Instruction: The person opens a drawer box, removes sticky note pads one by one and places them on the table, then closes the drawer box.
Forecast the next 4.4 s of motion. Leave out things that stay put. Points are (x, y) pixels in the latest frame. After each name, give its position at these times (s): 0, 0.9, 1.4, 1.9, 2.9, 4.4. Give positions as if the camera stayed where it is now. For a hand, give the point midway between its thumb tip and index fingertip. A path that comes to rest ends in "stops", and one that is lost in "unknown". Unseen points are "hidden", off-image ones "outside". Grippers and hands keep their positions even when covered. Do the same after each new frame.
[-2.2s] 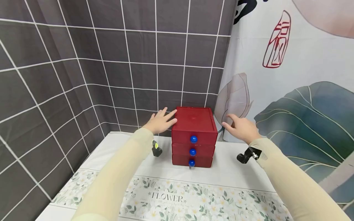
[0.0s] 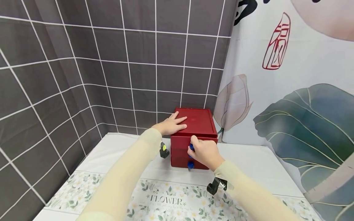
red drawer with blue knob: (194, 144) (193, 149) (194, 151) (195, 153) stops
right hand: (194, 146) (194, 152) (195, 155) (196, 158) (196, 162) (189, 153)

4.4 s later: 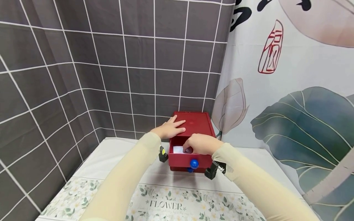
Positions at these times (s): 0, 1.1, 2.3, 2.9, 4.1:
light blue sticky note pad: (180, 150) (186, 146) (221, 126) (229, 136) (224, 160)
right hand: (188, 156) (194, 148) (233, 124) (239, 136) (229, 163)

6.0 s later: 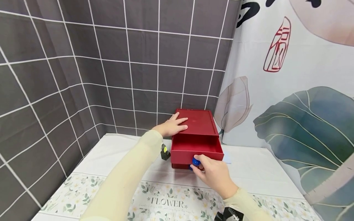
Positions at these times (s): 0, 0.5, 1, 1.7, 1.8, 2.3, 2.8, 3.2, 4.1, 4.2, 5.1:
red drawer with blue knob: (197, 155) (196, 152) (195, 146) (195, 142) stops
red drawer with blue knob: hidden hidden (193, 154) (193, 154) (193, 154) (193, 154) (193, 154) (194, 154) (194, 160) (194, 161) (195, 167)
right hand: (195, 163) (196, 159) (194, 151) (195, 144) (195, 144) (196, 145) (195, 159) (196, 159) (196, 168) (196, 169) (197, 180)

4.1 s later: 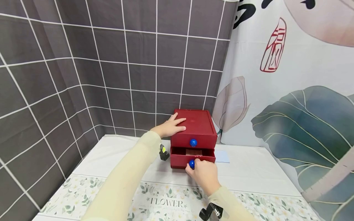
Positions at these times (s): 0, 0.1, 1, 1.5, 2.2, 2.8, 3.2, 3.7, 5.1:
cream patterned sticky note pad: (194, 153) (194, 153) (194, 153) (194, 153) (192, 159) (193, 160) (194, 156) (205, 148) (239, 160)
right hand: (195, 167) (195, 169) (196, 179) (200, 159) (197, 164) (199, 165) (202, 159) (215, 147) (246, 162)

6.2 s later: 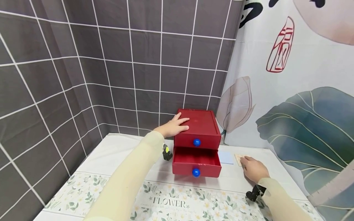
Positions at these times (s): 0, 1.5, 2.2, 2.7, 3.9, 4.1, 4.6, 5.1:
red drawer with blue knob: (196, 167) (196, 166) (196, 157) (196, 155) stops
right hand: (245, 163) (194, 173) (195, 162) (194, 159) (194, 158) (197, 163) (194, 169) (195, 167)

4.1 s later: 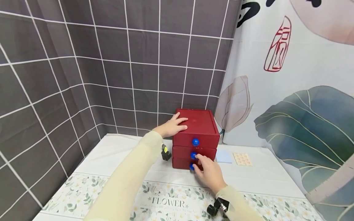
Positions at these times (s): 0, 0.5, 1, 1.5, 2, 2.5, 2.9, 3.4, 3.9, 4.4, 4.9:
red drawer with blue knob: (192, 164) (193, 164) (192, 165) (192, 167) (193, 172) (193, 176) (193, 178) (194, 182) stops
right hand: (196, 163) (193, 168) (193, 167) (193, 170) (193, 178) (193, 183) (193, 187) (193, 192) (193, 173) (195, 180) (195, 174)

